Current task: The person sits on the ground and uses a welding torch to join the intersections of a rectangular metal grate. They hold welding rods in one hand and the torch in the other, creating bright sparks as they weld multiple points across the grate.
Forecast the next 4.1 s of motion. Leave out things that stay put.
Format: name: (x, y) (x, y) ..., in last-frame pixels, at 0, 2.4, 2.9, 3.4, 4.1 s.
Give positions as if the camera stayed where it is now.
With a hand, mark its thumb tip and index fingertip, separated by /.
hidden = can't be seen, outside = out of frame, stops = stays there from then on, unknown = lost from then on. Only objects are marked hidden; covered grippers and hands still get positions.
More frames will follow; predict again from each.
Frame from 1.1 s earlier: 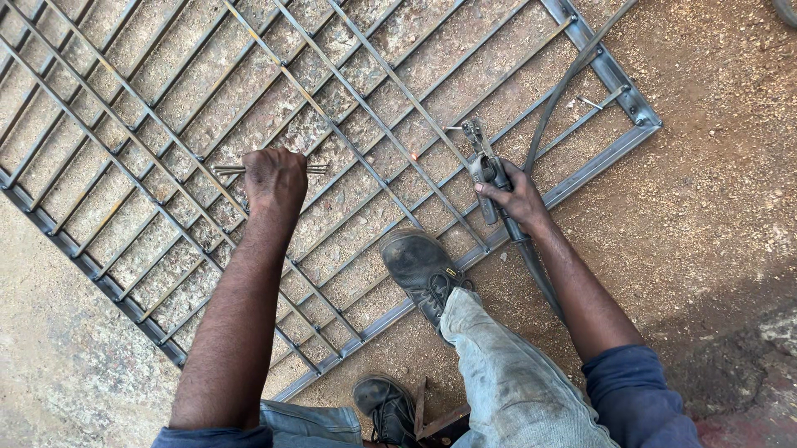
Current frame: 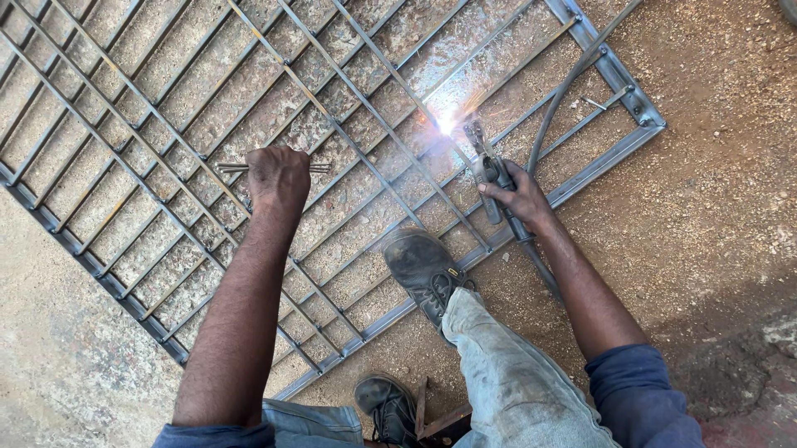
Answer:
welding torch (electrode holder with cable): (491, 173) hidden hidden outside (495, 271)
bunch of welding rods: (274, 168) (250, 253) (305, 235) (326, 216) (349, 238)
left hand: (286, 172)/(278, 177) (286, 284)/(281, 263) (329, 263)/(328, 246) (345, 247)/(344, 231) (355, 257)/(352, 245)

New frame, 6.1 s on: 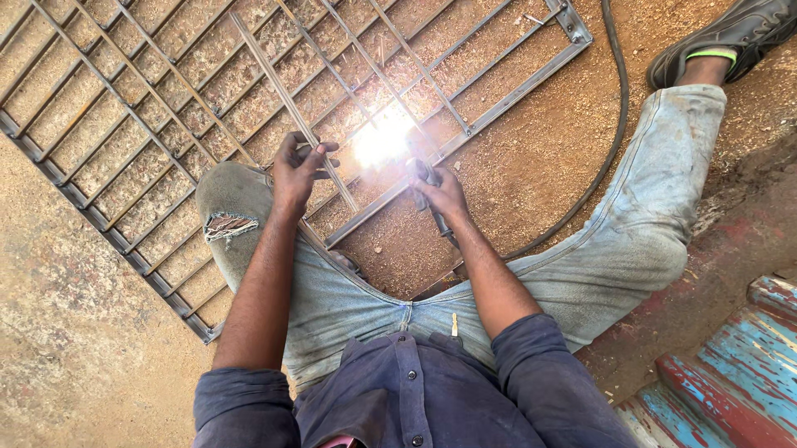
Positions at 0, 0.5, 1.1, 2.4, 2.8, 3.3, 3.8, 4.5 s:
welding torch (electrode holder with cable): (425, 180) (424, 180) (424, 179) (447, 161) stops
bunch of welding rods: (295, 115) (313, 120) (325, 122) (331, 121) (333, 121) (333, 121) (334, 122) (356, 111)
left hand: (320, 144)/(316, 138) (339, 153)/(329, 146) (345, 153)/(338, 142) (348, 156)/(341, 148) (348, 156)/(341, 149) (349, 156)/(342, 149) (349, 155)/(342, 148) (341, 132)/(341, 122)
right hand: (405, 178)/(424, 166) (404, 179)/(418, 171) (406, 181)/(420, 172) (430, 152)/(440, 151) (429, 151)/(439, 148) (429, 152)/(435, 154) stops

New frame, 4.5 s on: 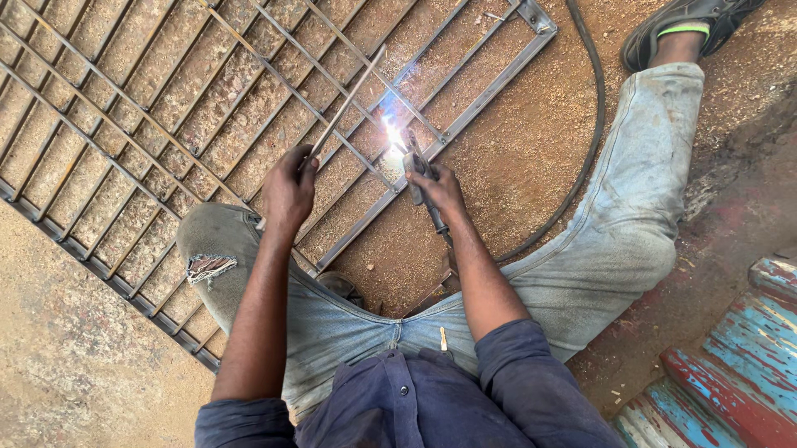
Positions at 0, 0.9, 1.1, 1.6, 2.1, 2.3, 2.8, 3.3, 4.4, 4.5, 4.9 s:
welding torch (electrode holder with cable): (420, 173) (460, 144) (453, 145) (444, 145) (441, 145) (439, 145) (439, 145) (439, 146) (439, 146) (440, 145) (471, 120)
bunch of welding rods: (324, 137) (343, 155) (338, 175) stops
left hand: (312, 161)/(312, 150) (334, 180)/(331, 168) (337, 193)/(337, 184) (338, 193)/(338, 182) (339, 194)/(338, 182) (340, 193)/(338, 181) (339, 194)/(338, 182) (339, 194)/(337, 182) (339, 194)/(337, 182) (339, 193)/(337, 182) (339, 193)/(340, 190)
right hand: (401, 169)/(410, 167) (444, 131)/(448, 134) (439, 135)/(443, 138) (427, 137)/(437, 139) (422, 142)/(435, 143) (422, 142)/(438, 141) (421, 143)/(439, 141) (422, 141)/(436, 143) (422, 138)/(433, 145) (423, 138)/(434, 144) (483, 95)/(465, 99)

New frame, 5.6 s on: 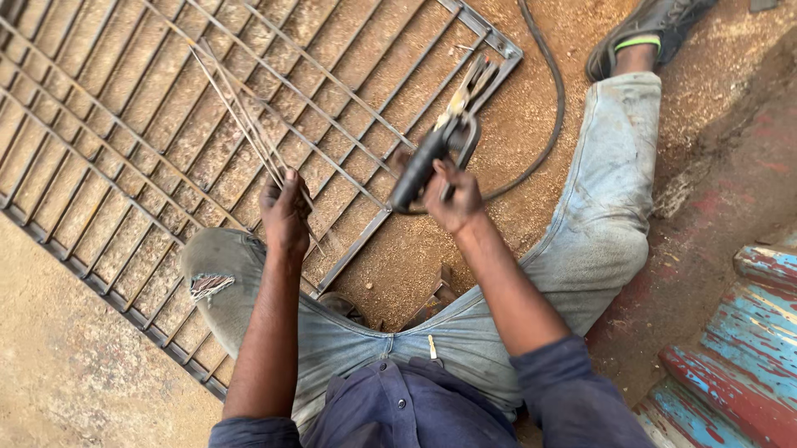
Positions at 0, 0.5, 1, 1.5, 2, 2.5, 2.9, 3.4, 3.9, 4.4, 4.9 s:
welding torch (electrode holder with cable): (442, 137) (423, 201) (386, 223) (399, 212) (407, 210) (409, 211) (412, 207) (407, 207) (407, 208) (408, 209) (426, 217)
bunch of welding rods: (259, 147) (222, 193) (218, 189) (266, 165) (275, 189) (270, 193) (254, 195) (247, 198) (250, 198) (212, 161) (127, 139)
single welding rod: hidden (233, 198) (232, 198) (256, 196) (279, 195) (274, 200) (259, 205) (256, 204) (258, 204) (264, 184) (359, 82)
left hand: (295, 174)/(296, 181) (257, 191)/(260, 188) (255, 195)/(256, 190) (270, 185)/(263, 170) (274, 202)/(280, 195) (270, 204)/(275, 197) (252, 208)/(258, 202) (248, 209)/(253, 206) (251, 208)/(255, 207) (219, 165)/(215, 162) (141, 155)/(149, 147)
right hand: (442, 170)/(420, 144) (420, 208)/(406, 207) (389, 249)/(382, 239) (401, 235)/(395, 223) (407, 234)/(403, 221) (410, 234)/(405, 221) (408, 235)/(418, 216) (404, 236)/(414, 215) (402, 239)/(414, 211) (412, 217)/(418, 209) (426, 226)/(418, 202)

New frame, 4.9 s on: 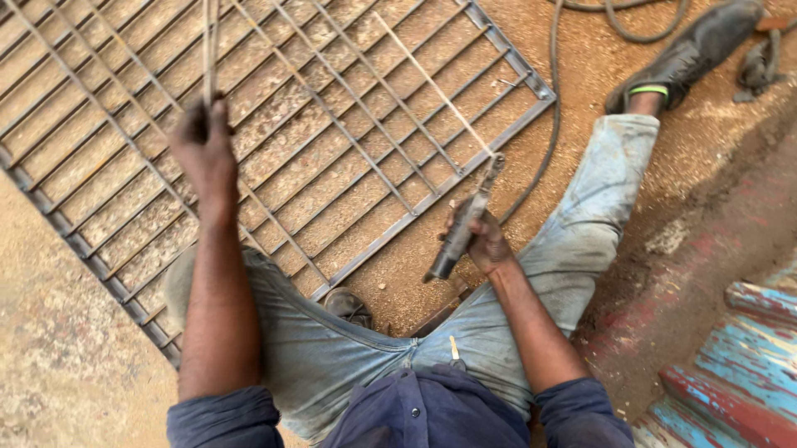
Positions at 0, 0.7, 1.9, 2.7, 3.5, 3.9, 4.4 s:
welding torch (electrode holder with cable): (468, 218) (383, 188) (336, 166) (338, 177) stops
bunch of welding rods: (209, 87) (226, 112) (200, 94) stops
single welding rod: (433, 85) (310, 99) (292, 106) (292, 117) (296, 120) stops
left hand: (219, 105)/(225, 100) (228, 125)/(225, 118) (214, 125)/(213, 114) stops
right hand: (471, 225)/(458, 205) (364, 201)/(376, 191) (328, 191)/(355, 179) (336, 200)/(353, 178) stops

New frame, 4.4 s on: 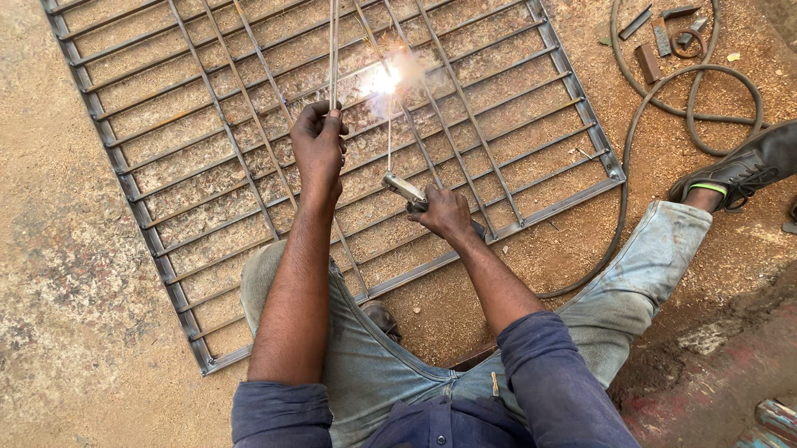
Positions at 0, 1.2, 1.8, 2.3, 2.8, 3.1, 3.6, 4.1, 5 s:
welding torch (electrode holder with cable): (413, 195) (413, 196) (413, 193) (423, 186) (427, 182) stops
single welding rod: (390, 132) (390, 133) (389, 130) (405, 120) (411, 116) stops
right hand: (406, 216)/(427, 202) (406, 217)/(427, 202) (406, 214)/(426, 198) (416, 206)/(435, 191) (419, 201)/(440, 186) stops

